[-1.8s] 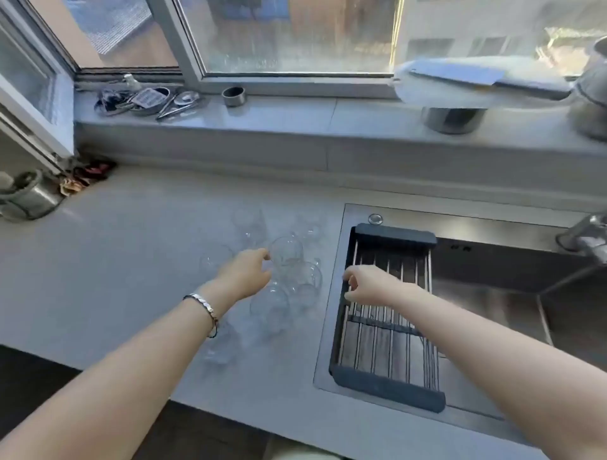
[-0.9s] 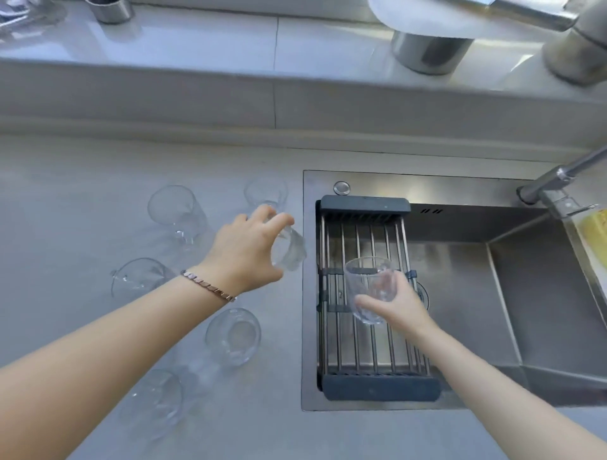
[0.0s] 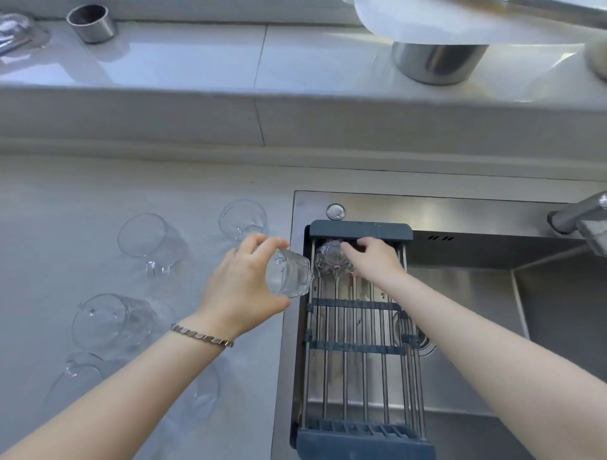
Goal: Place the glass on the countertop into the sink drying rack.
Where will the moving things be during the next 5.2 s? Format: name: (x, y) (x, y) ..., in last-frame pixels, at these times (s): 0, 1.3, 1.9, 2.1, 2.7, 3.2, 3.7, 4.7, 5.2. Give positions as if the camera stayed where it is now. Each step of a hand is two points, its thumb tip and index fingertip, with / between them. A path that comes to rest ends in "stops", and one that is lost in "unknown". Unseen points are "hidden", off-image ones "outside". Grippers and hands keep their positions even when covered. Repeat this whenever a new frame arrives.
clear glass mug: (286, 273) (366, 264) (374, 268) stops
clear glass mug: (244, 222) (244, 222) (249, 223) (250, 229) (372, 334) (362, 326) (347, 316) (354, 305) (346, 298)
clear glass mug: (151, 242) (151, 242) (151, 242) (158, 234) (215, 256) (270, 303) (264, 297) (390, 332) (382, 305)
left hand: (288, 296)/(288, 241) (296, 284)/(302, 279) (188, 251)/(196, 232) (173, 253)/(150, 202) (233, 281)/(208, 235) (276, 334)/(264, 267) (272, 325)/(258, 260) (342, 315)/(358, 273) (337, 309)/(349, 267)
right hand: (343, 241)/(353, 244) (377, 282)/(371, 243) (221, 254)/(260, 204) (226, 251)/(254, 210) (363, 360)/(367, 301) (359, 332)/(365, 316) (339, 338)/(353, 291) (400, 363)/(394, 310) (397, 327)/(382, 288)

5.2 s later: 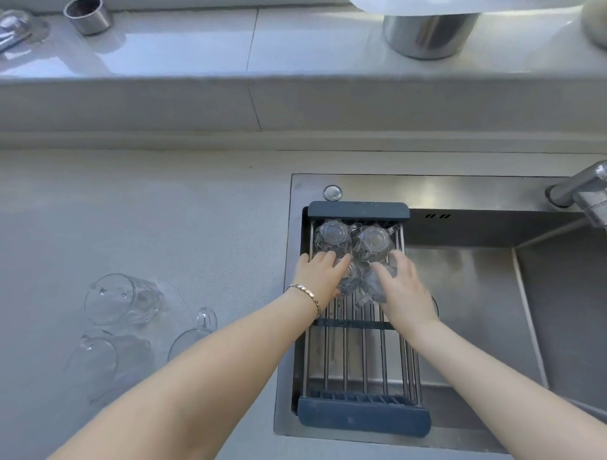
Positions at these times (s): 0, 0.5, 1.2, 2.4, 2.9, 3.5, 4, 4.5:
clear glass mug: (192, 347) (192, 347) (300, 363) (327, 327) (330, 324) stops
clear glass mug: (121, 300) (121, 300) (175, 299) (264, 354) (332, 349) (393, 326) (379, 324) (382, 325)
left hand: (335, 286)/(345, 246) (176, 305)/(168, 266) (181, 324)/(161, 271) (271, 381)/(261, 311) (335, 367)/(306, 310) (312, 343)/(312, 325) (252, 339)/(256, 324) (123, 368)/(98, 324)
right hand: (393, 302)/(378, 265) (234, 407)/(243, 324) (292, 396)/(309, 321) (312, 315)/(344, 313) (319, 418)/(337, 338) (373, 325)/(410, 308) (360, 330)/(391, 311) outside/(140, 374)

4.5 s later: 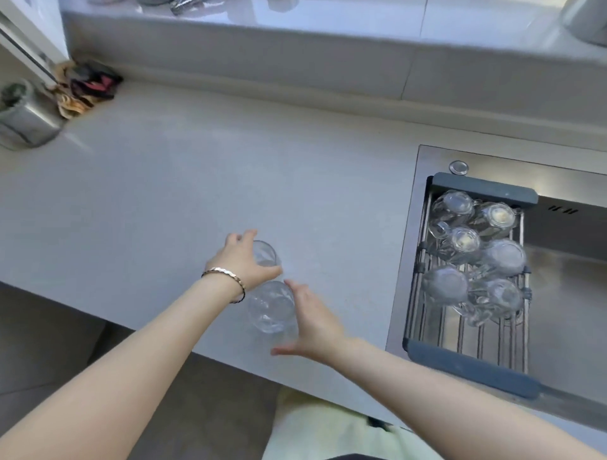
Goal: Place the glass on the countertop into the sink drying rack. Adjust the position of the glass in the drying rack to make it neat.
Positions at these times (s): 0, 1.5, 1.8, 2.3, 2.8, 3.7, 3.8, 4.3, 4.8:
clear glass mug: (260, 258) (407, 301) (422, 301) (568, 343) (488, 338) stops
clear glass mug: (272, 306) (448, 326) (455, 325) (467, 316) (438, 322) (435, 327) stops
left hand: (278, 268)/(255, 232) (428, 315)/(417, 269) (443, 316)/(428, 273) (488, 321)/(481, 295) (436, 327)/(457, 306) (460, 208)/(470, 185) (465, 212)/(469, 186) (462, 213)/(470, 186) (470, 256)/(466, 228)
right hand: (271, 347)/(286, 279) (445, 346)/(444, 309) (454, 335)/(458, 293) (566, 374)/(583, 323) (540, 390)/(492, 347) (487, 227)/(505, 203) (483, 225)/(503, 202) (498, 212)/(520, 194) (500, 266)/(490, 230)

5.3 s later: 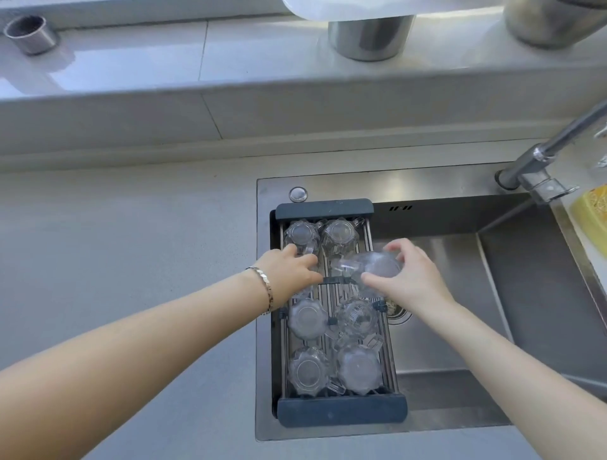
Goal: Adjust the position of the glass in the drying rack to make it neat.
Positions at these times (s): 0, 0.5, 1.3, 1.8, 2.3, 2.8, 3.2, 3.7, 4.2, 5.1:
clear glass mug: (305, 270) (318, 277) (308, 273) stops
clear glass mug: (376, 268) (374, 276) (344, 274) stops
clear glass mug: (308, 318) (308, 318) (308, 318) (308, 318) (312, 323) (310, 325) (310, 318) (301, 341) (301, 341) (308, 319)
clear glass mug: (356, 318) (356, 318) (356, 318) (356, 318) (357, 322) (374, 317) (400, 312) (362, 316) (370, 319) (349, 316)
left hand: (283, 282)/(323, 269) (307, 277)/(347, 276) (314, 285)/(308, 255) (311, 288)/(312, 249) (310, 338)/(331, 306) (310, 333)/(321, 302) (325, 323)/(307, 297) (371, 331)/(338, 283) (373, 319)/(355, 285) (313, 329)/(309, 293)
right hand: (363, 273)/(381, 248) (369, 255)/(374, 260) (335, 282)/(349, 287) (334, 286)/(355, 259) (361, 341)/(340, 304) (370, 336)/(364, 286) (387, 326)/(405, 289) (356, 308)/(381, 307) (365, 352)/(360, 298) (349, 335)/(357, 294)

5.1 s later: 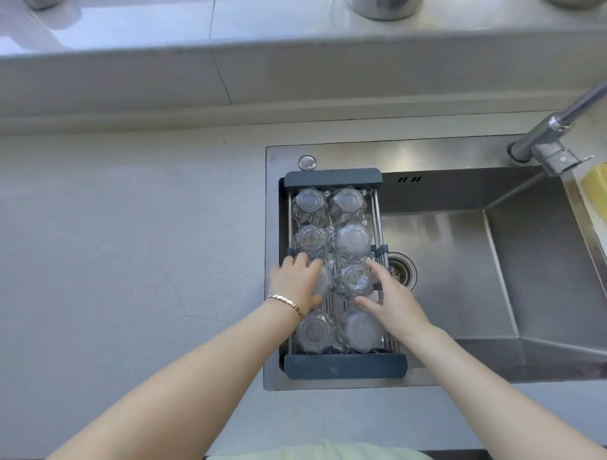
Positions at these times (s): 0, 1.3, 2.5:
left hand: (320, 291)/(316, 258) (323, 347)/(312, 314) (302, 279)/(305, 261)
right hand: (355, 297)/(363, 260) (362, 342)/(371, 296) (362, 289)/(368, 265)

